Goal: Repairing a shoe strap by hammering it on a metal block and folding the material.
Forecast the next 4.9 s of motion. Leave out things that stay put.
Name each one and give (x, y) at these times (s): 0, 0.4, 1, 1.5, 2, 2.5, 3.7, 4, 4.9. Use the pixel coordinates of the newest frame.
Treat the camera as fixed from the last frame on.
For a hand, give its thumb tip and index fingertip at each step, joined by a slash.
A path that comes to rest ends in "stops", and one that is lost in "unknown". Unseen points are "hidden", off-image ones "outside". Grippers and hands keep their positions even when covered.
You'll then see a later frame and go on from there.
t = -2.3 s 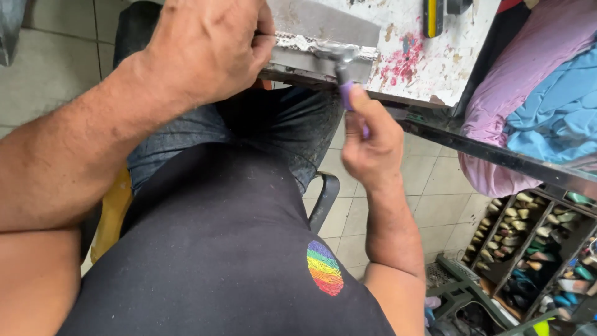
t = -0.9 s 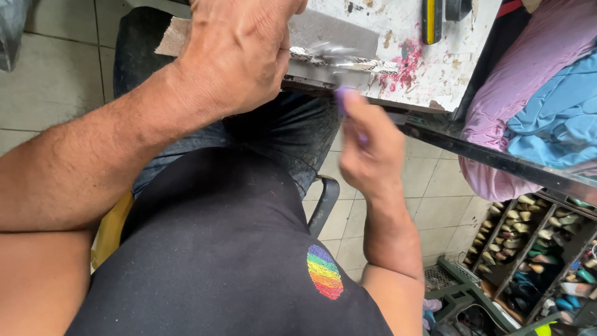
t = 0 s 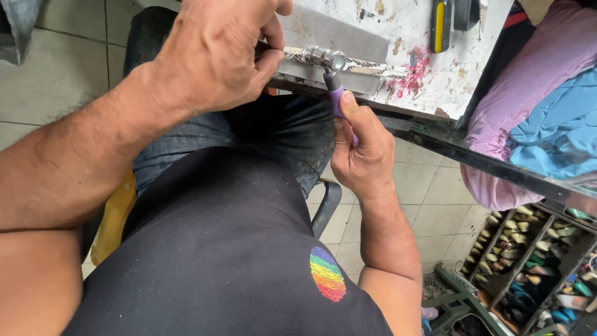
small hammer with purple handle: (336, 92) (359, 85) (359, 84) (408, 97) (352, 95) (386, 93) (364, 81) (333, 87) (399, 93)
snakeskin-patterned shoe strap: (293, 54) (291, 55) (294, 55) (303, 51) (312, 55) (308, 59) (292, 56) (293, 55) (298, 60)
left hand: (267, 36)/(281, 23) (265, 27)/(280, 19) (264, 29)/(282, 17) (270, 36)/(271, 41) (285, 44)/(303, 28) (279, 36)/(297, 27) (268, 29)/(283, 16) (265, 36)/(284, 18) (270, 37)/(284, 28)
right hand: (345, 120)/(344, 98) (363, 114)/(369, 91) (365, 120)/(366, 96) (402, 125)/(412, 105) (359, 124)/(361, 103) (381, 126)/(392, 104) (368, 111)/(373, 88) (345, 117)/(344, 95) (394, 120)/(404, 98)

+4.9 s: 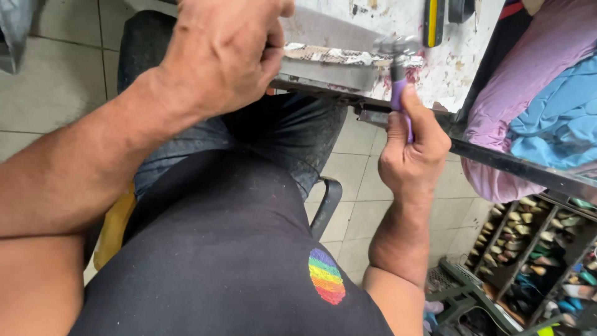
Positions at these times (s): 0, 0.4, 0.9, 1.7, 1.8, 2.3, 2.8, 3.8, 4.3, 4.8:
small hammer with purple handle: (398, 85) (343, 80) (381, 77) (320, 77) (319, 81) (324, 76) (312, 77) (327, 74) (300, 79) (336, 84)
snakeskin-patterned shoe strap: (294, 51) (296, 38) (290, 43) (277, 37) (277, 41) (276, 41) (275, 39) (276, 42) (269, 41) (270, 40)
left hand: (265, 28)/(279, 18) (267, 27)/(276, 12) (258, 34)/(279, 6) (260, 36)/(260, 20) (262, 34)/(257, 29) (255, 28)/(246, 37) (260, 34)/(250, 37) (252, 38)/(239, 43) (250, 33)/(241, 43) (240, 34)/(243, 39)
right hand: (394, 113)/(404, 90) (349, 112)/(351, 91) (371, 113)/(383, 90) (329, 109)/(326, 83) (329, 108)/(328, 83) (334, 106)/(335, 82) (329, 107)/(329, 82) (338, 106)/(339, 83) (320, 111)/(317, 87) (330, 117)/(328, 96)

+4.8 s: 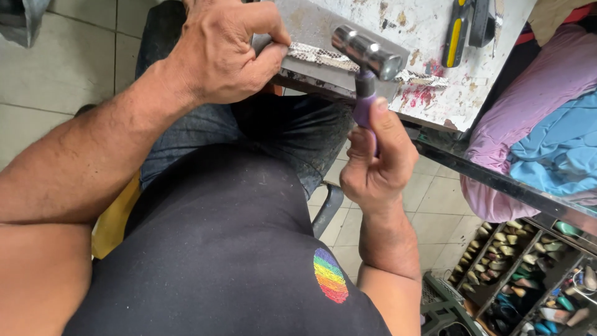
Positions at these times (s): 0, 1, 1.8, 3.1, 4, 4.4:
small hammer with purple handle: (366, 98) (339, 84) (384, 110) (407, 143) (423, 98) (381, 85)
snakeskin-patterned shoe strap: (304, 52) (295, 47) hidden (380, 78) (264, 30) (252, 26)
left hand: (277, 44)/(278, 49) (271, 48)/(273, 14) unknown
right hand: (355, 129)/(357, 109) (338, 121)/(337, 98) (379, 129)/(388, 110) (398, 165)/(419, 147) (404, 127)/(425, 105) (383, 119)/(392, 96)

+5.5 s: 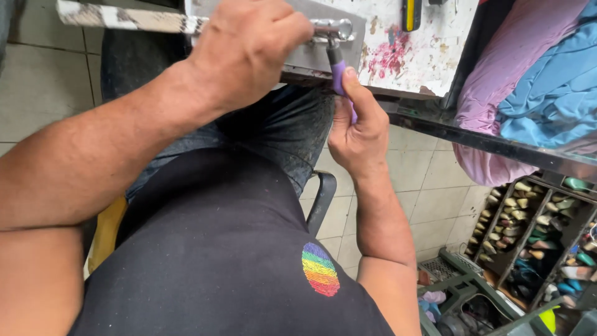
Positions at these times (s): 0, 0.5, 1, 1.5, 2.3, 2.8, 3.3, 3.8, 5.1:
small hammer with purple handle: (338, 67) (334, 61) (346, 76) (404, 66) (335, 69) (393, 56) (344, 68) (362, 55) (347, 63)
snakeskin-patterned shoe strap: (191, 24) (167, 28) (170, 29) (186, 23) (290, 35) (286, 28) (298, 32) (270, 25) (294, 29)
left hand: (281, 37)/(280, 45) (254, 25)/(256, 42) (248, 21)/(250, 46) (255, 23)/(265, 45) (252, 24)/(255, 41) (249, 16)/(254, 43) (254, 22)/(256, 43) (238, 15)/(236, 40) (255, 18)/(258, 43)
right hand: (349, 102)/(354, 78) (343, 93)/(345, 67) (361, 102)/(368, 81) (394, 104)/(410, 81) (340, 98)/(343, 71) (385, 95)/(393, 73) (348, 98)/(355, 73) (355, 98)/(364, 71) (354, 96)/(360, 72)

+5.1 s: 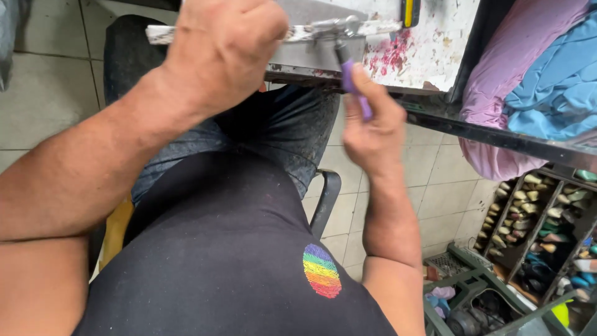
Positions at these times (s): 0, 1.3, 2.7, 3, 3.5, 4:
small hammer with purple handle: (347, 65) (339, 73) (360, 59) (333, 64) (348, 83) (341, 84)
snakeskin-patterned shoe strap: (293, 34) (284, 31) (269, 36) (268, 42) (274, 44) (286, 45)
left hand: (254, 24)/(257, 50) (249, 25)/(249, 47) (246, 32)/(236, 46) (244, 33)/(233, 51) (249, 35)/(239, 49) (261, 31)/(251, 48)
right hand: (356, 98)/(361, 74) (353, 104)/(354, 78) (361, 91)/(370, 64) (340, 92)/(346, 65) (350, 105)/(356, 82) (347, 106)/(352, 81)

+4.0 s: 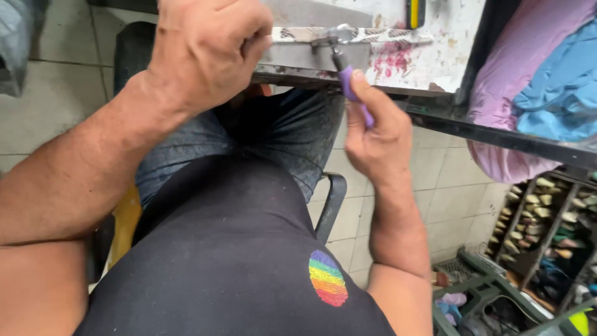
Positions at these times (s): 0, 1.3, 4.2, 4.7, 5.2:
small hammer with purple handle: (346, 74) (344, 44) (388, 69) (407, 72) (428, 50)
snakeskin-patterned shoe strap: (289, 35) (265, 31) (278, 24) (279, 25) (241, 20)
left hand: (263, 21)/(254, 38) (233, 16)/(224, 31) (236, 28)/(242, 29) (256, 16)/(233, 38) (173, 26)/(183, 42)
right hand: (352, 97)/(357, 71) (355, 70)/(358, 38) (381, 100)/(396, 76) (403, 93)/(413, 68) (432, 64)/(459, 40)

